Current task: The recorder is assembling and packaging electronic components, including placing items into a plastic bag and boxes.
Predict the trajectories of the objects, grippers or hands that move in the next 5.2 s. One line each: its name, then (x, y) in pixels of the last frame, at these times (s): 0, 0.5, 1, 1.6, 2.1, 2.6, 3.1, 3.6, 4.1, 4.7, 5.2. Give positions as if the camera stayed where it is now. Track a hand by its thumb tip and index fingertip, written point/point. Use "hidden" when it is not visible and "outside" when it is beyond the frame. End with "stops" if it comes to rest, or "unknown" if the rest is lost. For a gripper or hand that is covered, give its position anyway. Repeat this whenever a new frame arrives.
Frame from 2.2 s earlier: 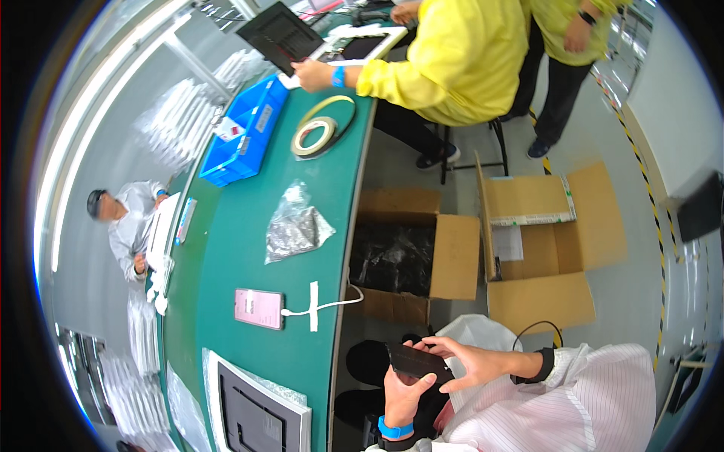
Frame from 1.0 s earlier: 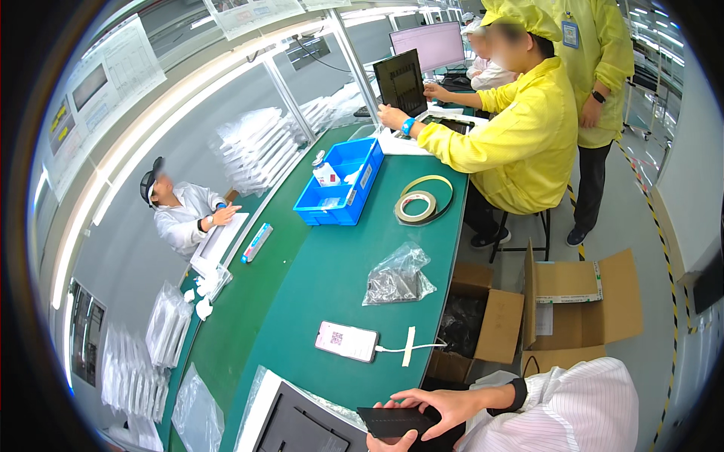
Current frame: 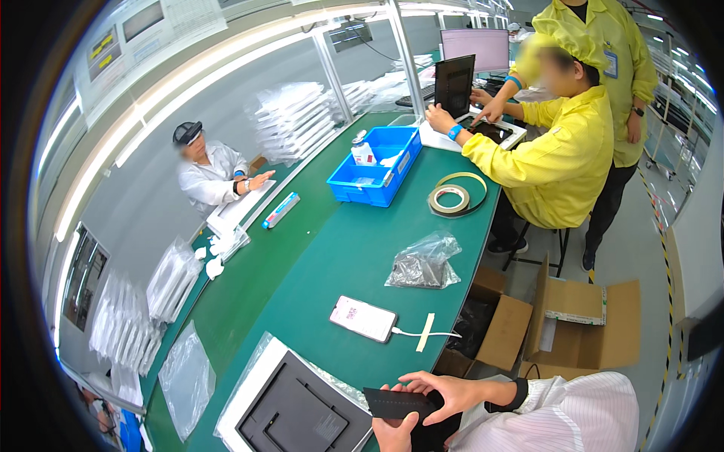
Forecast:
small black plastic cover plate: (400, 405) (396, 413) (383, 359) (384, 361) (381, 361) (375, 368) (368, 372) (366, 377) stops
left hand: (413, 413)/(391, 394) (425, 425)/(375, 395) outside outside outside outside outside outside outside outside outside
right hand: (425, 423)/(401, 379) (434, 432)/(397, 384) (403, 389)/(394, 340) (404, 385)/(393, 342) (401, 386)/(391, 345) (393, 392)/(383, 355) (387, 398)/(374, 360) (386, 401)/(372, 367) stops

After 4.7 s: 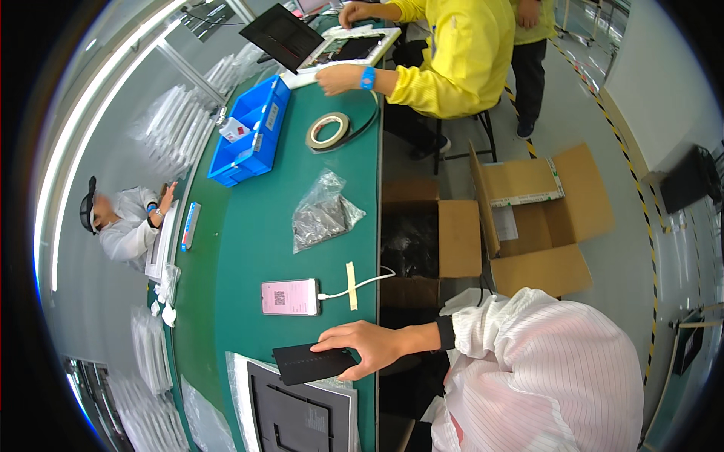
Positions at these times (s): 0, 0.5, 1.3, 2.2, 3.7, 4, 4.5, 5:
small black plastic cover plate: (313, 363) (317, 360) (320, 358) (322, 355) (318, 302) (316, 302) (317, 298) (318, 294)
left hand: outside outside outside outside (357, 447)/(355, 445) stops
right hand: (344, 376)/(317, 348) (349, 374)/(318, 347) (350, 374)/(321, 346) (355, 369)/(322, 344) (348, 311)/(330, 295) (347, 307)/(328, 300) unknown

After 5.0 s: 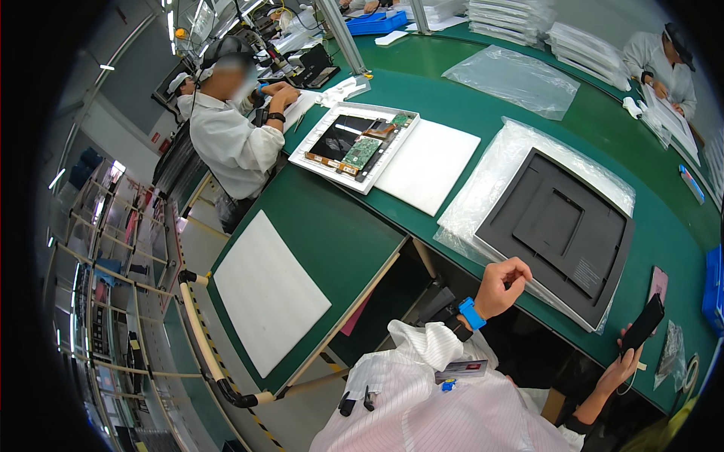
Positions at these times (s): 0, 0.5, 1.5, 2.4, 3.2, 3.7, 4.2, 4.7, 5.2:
small black plastic cover plate: (643, 324) (642, 325) (638, 327) (641, 331) (643, 328) (646, 324) (649, 320) (656, 317) (651, 308)
left hand: (524, 276)/(526, 278) (524, 277)/(526, 279) (506, 279)/(509, 281) (543, 292)/(548, 281) (546, 295)/(549, 284) (549, 287)/(548, 282) (550, 288)/(546, 281) (562, 289)/(559, 282) (556, 285)/(553, 278)

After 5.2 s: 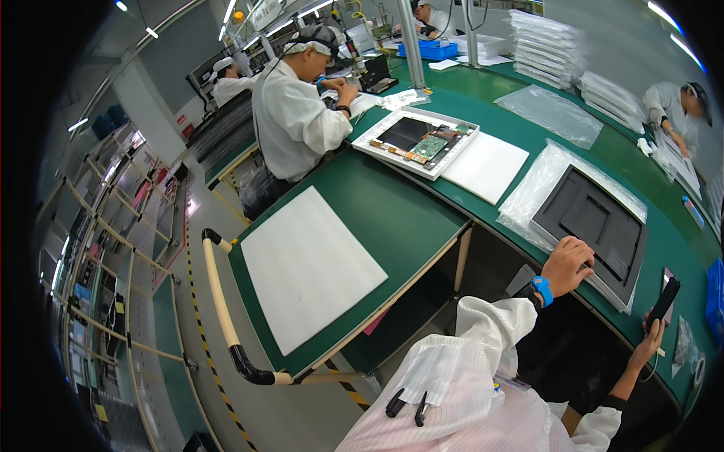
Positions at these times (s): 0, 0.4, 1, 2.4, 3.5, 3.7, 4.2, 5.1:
small black plastic cover plate: (663, 305) (660, 309) (656, 319) (646, 299) stops
left hand: (591, 272)/(589, 263) (587, 274)/(586, 266) (582, 284)/(584, 274) (575, 267)/(574, 261) (576, 265)/(574, 262) (577, 266)/(576, 262) (580, 265)/(576, 261) (576, 310)/(572, 310)
right hand: (658, 322)/(659, 310) (654, 329)/(656, 316) (647, 336)/(651, 326) (629, 315)/(650, 306) stops

